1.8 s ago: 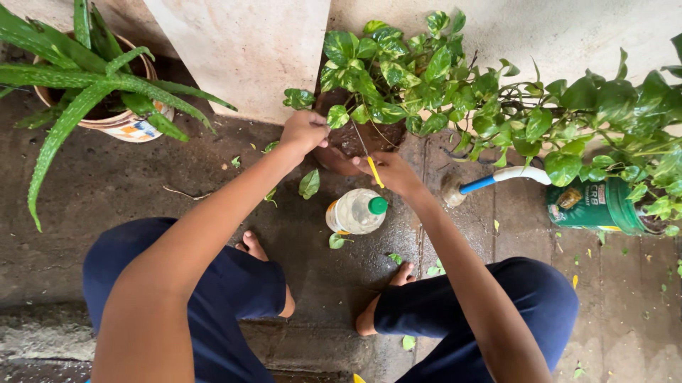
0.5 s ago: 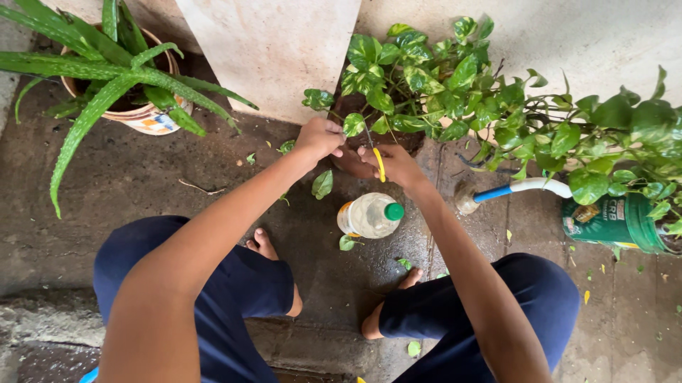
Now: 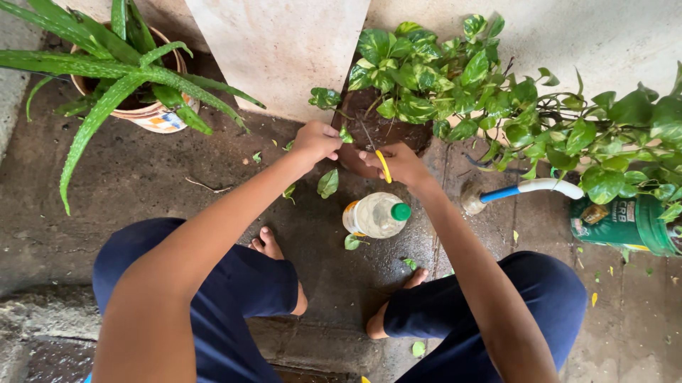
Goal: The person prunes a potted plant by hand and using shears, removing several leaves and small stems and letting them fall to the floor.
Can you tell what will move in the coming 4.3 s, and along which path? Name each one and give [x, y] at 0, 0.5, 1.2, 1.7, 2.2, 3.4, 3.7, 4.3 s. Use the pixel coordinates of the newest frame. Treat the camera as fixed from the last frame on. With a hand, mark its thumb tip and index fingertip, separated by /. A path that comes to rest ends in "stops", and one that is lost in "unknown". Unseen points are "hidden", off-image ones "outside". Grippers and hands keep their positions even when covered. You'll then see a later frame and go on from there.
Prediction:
yellow-handled scissors: [378, 155] [376, 160] [417, 193] [439, 213] [437, 198] [401, 162] [388, 161] [394, 154]
left hand: [340, 142]/[338, 140] [356, 133]/[351, 131] [389, 190]/[371, 193] [413, 168]/[416, 161] [373, 212]/[370, 211] [368, 123]/[362, 118] [364, 127]/[356, 123] [363, 131]/[358, 126]
right hand: [362, 156]/[373, 170] [361, 160]/[366, 167] [402, 196]/[423, 208] [424, 215]/[437, 225] [421, 204]/[427, 209] [396, 171]/[411, 165] [378, 168]/[389, 175] [379, 155]/[380, 161]

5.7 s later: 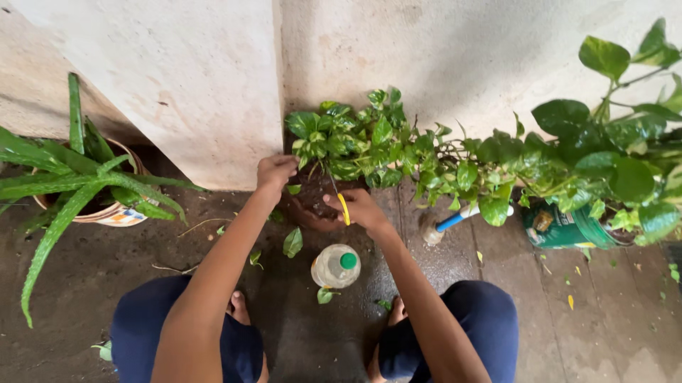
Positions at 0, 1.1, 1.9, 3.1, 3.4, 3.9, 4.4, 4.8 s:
yellow-handled scissors: [340, 199] [319, 197] [317, 196] [323, 194] [325, 196] [348, 240] [462, 254] [459, 232]
pothos stem with dark green leaf: hidden [277, 169] [270, 166] [270, 170] [272, 171] [307, 172] stops
left hand: [297, 160]/[297, 160] [291, 179]/[292, 179] [285, 183]/[287, 184] [287, 189]/[289, 189] [265, 180]/[267, 179] [269, 222]/[273, 219] outside outside
right hand: [326, 197]/[333, 209] [308, 197]/[309, 203] [304, 198]/[307, 205] [309, 194]/[312, 202] [316, 197]/[320, 205] [335, 250]/[344, 248] [462, 254]/[448, 248] [443, 244]/[439, 228]

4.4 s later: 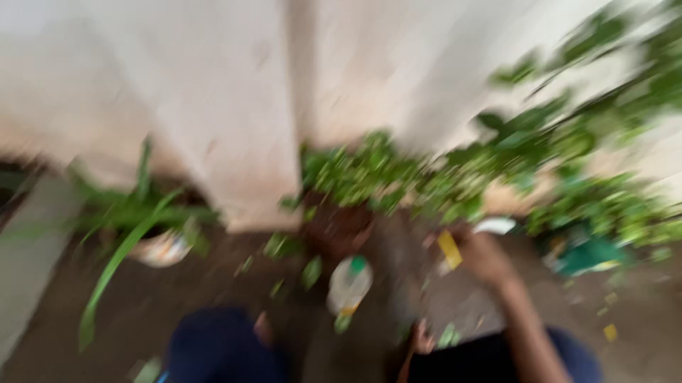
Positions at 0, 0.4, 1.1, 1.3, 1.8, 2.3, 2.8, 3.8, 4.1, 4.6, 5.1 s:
yellow-handled scissors: [447, 245] [437, 220] [460, 213] [470, 196] [425, 210] [398, 217] [379, 214] [362, 222] [356, 224] stops
left hand: [411, 330]/[421, 326] [315, 370]/[324, 369] [289, 345]/[297, 346] [306, 343]/[317, 344] [390, 134]/[399, 128] [365, 195]/[365, 180] [357, 192]/[358, 186] [352, 196]/[352, 189] stops
right hand: [446, 244]/[434, 241] [423, 230]/[421, 219] [447, 222]/[449, 213] [456, 192]/[458, 182] [409, 208]/[417, 211] [387, 218]/[401, 219] [367, 215]/[376, 222] [351, 222]/[348, 228] [345, 218]/[341, 233] [348, 212]/[338, 228] [346, 212]/[337, 228]

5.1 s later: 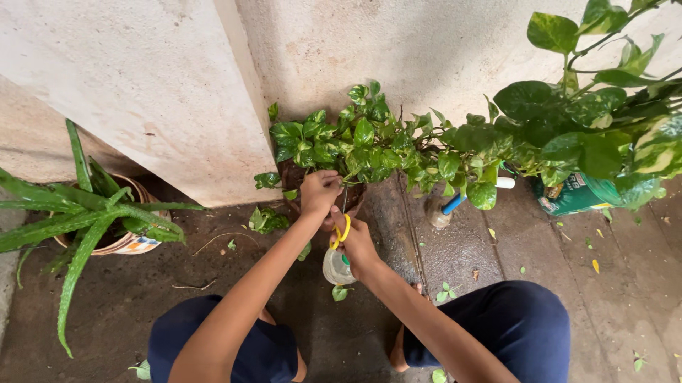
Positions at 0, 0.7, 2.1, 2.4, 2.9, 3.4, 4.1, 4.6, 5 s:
yellow-handled scissors: [343, 218] [345, 217] [372, 234] [409, 240] [405, 228] [401, 230] [390, 215] [383, 208] [386, 208]
left hand: [337, 179]/[336, 173] [339, 181]/[337, 174] [353, 164]/[358, 159] [390, 186]/[393, 182] [388, 198]/[387, 192] [367, 203]/[367, 202] [344, 220]/[345, 216] [330, 235]/[333, 230] [327, 227]/[327, 223]
right hand: [336, 209]/[327, 226] [335, 207]/[332, 227] [361, 239]/[376, 233] [403, 246]/[414, 243] [396, 232]/[397, 231] [391, 236]/[395, 240] [380, 223]/[390, 219] [370, 217]/[383, 220] [374, 210]/[386, 220]

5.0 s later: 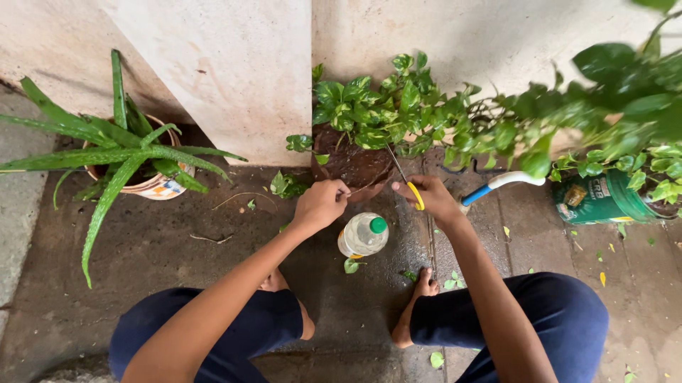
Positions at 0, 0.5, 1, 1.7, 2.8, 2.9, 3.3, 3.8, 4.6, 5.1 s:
yellow-handled scissors: [408, 184] [413, 182] [429, 177] [443, 168] [443, 167] [443, 168] [439, 167] stops
left hand: [346, 196]/[346, 193] [353, 187]/[355, 184] [379, 167]/[383, 166] [400, 157]/[403, 156] [404, 162]/[408, 160] [404, 162]/[408, 160] [402, 160]/[407, 158] [388, 152]/[395, 153] [391, 145]/[399, 147] [387, 142]/[396, 141]
right hand: [396, 185]/[405, 197] [403, 180]/[403, 193] [422, 173]/[417, 186] [442, 156]/[432, 172] [434, 160]/[435, 179] [433, 158]/[433, 177] [428, 158]/[430, 175] [420, 165]/[423, 181] [432, 157]/[426, 170] [427, 163]/[428, 181]

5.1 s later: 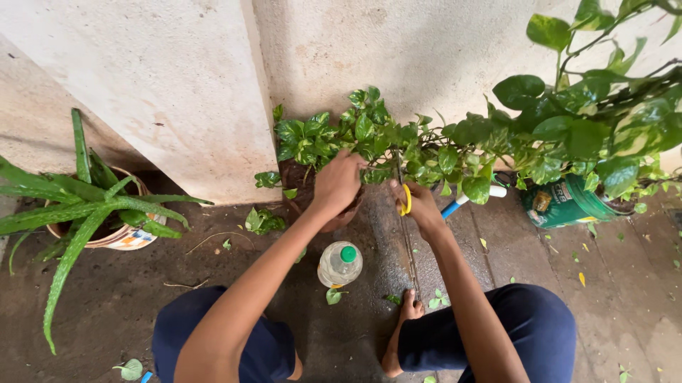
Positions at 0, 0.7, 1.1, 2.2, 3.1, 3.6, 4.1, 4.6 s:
yellow-handled scissors: [403, 187] [399, 217] [393, 215] [378, 220] stops
pothos stem with dark green leaf: [267, 179] [267, 179] [267, 179] [267, 179] [252, 185] [283, 194] [305, 198] [338, 200]
left hand: [354, 168]/[363, 166] [162, 184]/[152, 179] [294, 196]/[291, 183] [276, 209]/[276, 198] [280, 209]/[280, 192] [281, 206]/[274, 202] [310, 184]/[311, 178] [328, 209]/[330, 192]
right hand: [395, 183]/[399, 200] [380, 228]/[392, 225] [380, 226]/[387, 220] [368, 232]/[374, 226] [365, 233]/[371, 227] stops

